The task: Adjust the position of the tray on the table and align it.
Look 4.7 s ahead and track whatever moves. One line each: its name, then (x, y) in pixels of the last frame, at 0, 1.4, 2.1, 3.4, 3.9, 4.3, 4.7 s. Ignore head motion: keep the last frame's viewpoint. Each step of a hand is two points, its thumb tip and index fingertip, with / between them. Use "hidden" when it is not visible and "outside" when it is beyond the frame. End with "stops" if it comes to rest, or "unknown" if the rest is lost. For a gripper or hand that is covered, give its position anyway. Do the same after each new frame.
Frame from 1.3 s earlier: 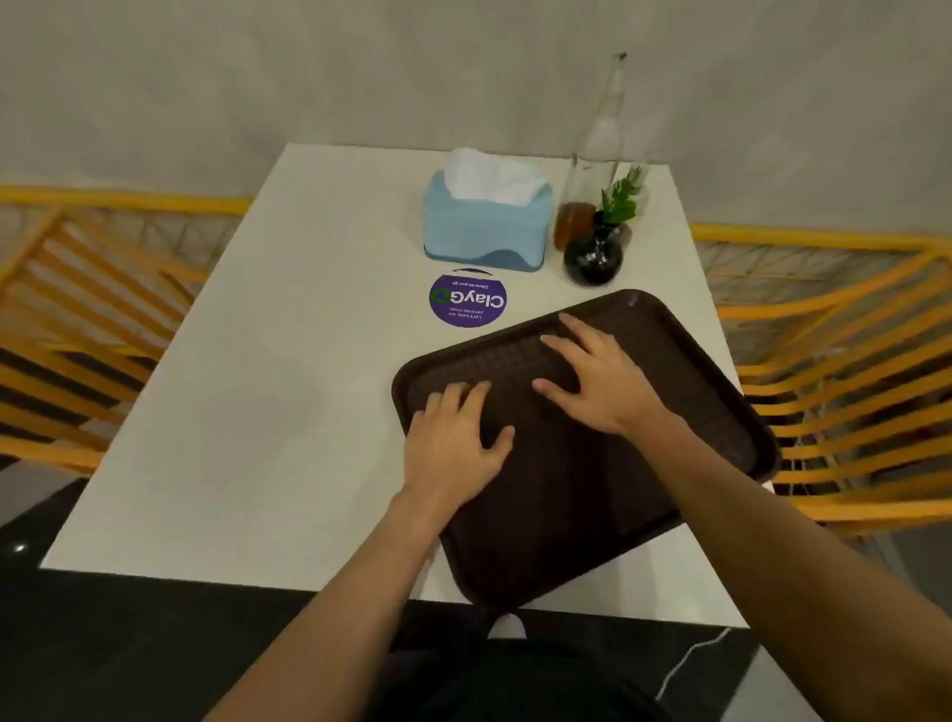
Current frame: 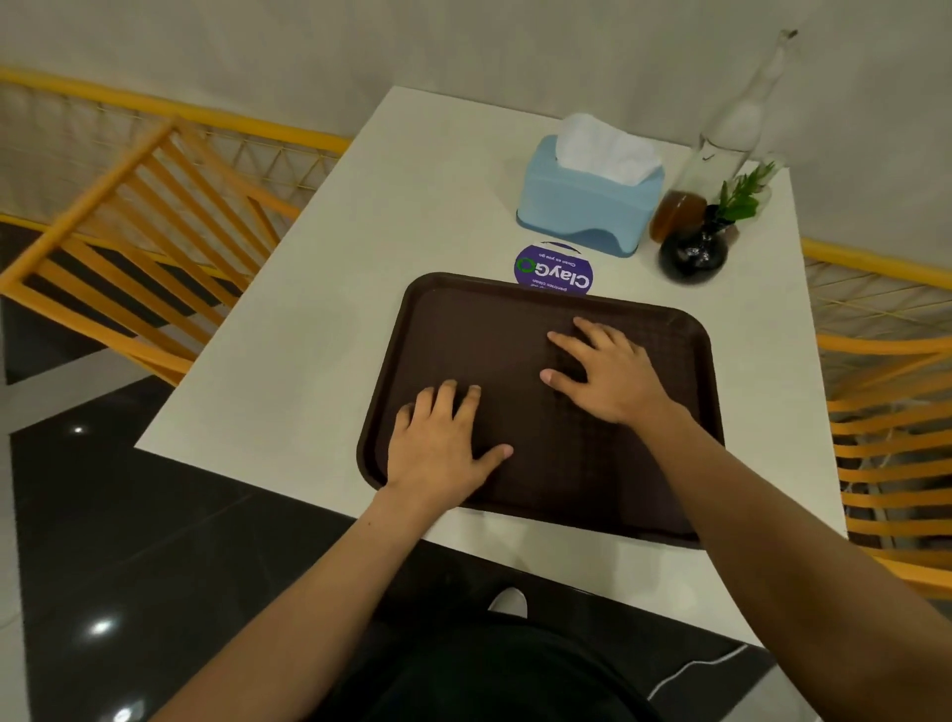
dark brown tray: (541, 399) (419, 405) (386, 346) (396, 322) (387, 333) (386, 314) (386, 314)
left hand: (508, 439)/(474, 381) (287, 385)/(267, 331) (270, 291)/(279, 270) (296, 306)/(282, 258) (287, 318)/(271, 269) (291, 308)/(278, 261) (283, 292)/(275, 252)
right hand: (546, 369)/(553, 333) (533, 380)/(545, 372) (472, 337)/(503, 319) (436, 335)/(498, 311) (430, 346)/(492, 320) (433, 338)/(497, 315) (434, 328)/(503, 308)

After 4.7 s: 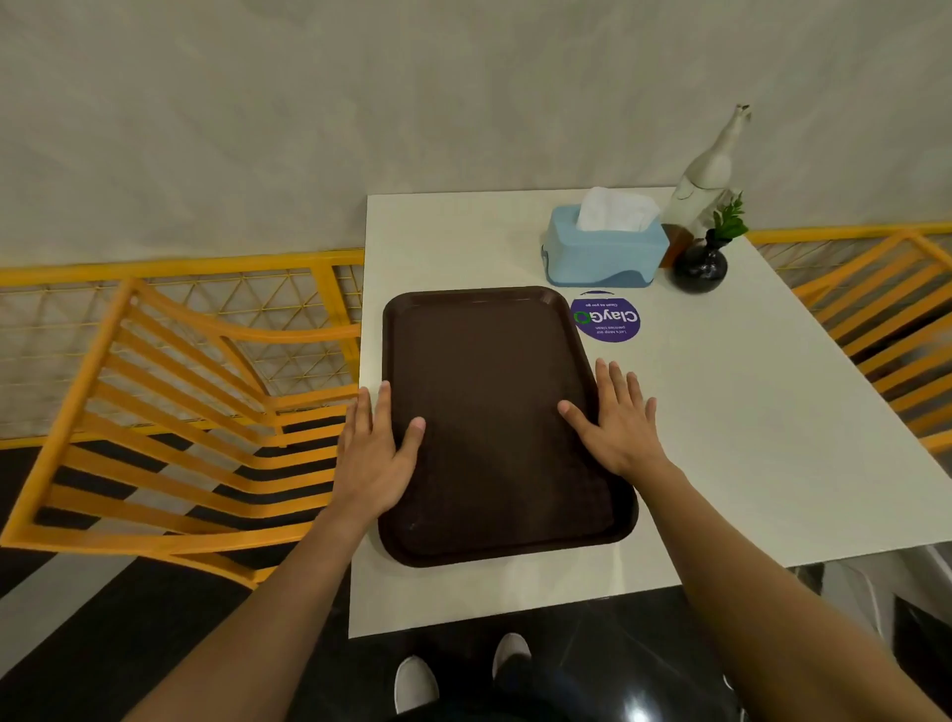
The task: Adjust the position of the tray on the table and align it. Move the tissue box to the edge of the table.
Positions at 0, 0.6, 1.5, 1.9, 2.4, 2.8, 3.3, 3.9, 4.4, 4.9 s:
light blue tissue box: (604, 244) (604, 244) (605, 243) (597, 231) (532, 220) (447, 217) (417, 197) (411, 189) stops
left hand: (419, 417)/(380, 382) (550, 303)/(507, 255) (603, 268)/(559, 234) (592, 253)/(554, 221) (527, 245)/(486, 211) (434, 241)/(400, 206) (402, 214)/(371, 183) (399, 204)/(369, 179) (401, 201)/(368, 176) (402, 203)/(355, 180)
right hand: (564, 398)/(602, 360) (640, 279)/(662, 247) (627, 267)/(664, 232) (620, 255)/(648, 217) (559, 241)/(587, 203) (471, 238)/(503, 200) (437, 214)/(468, 181) (432, 201)/(455, 171) stops

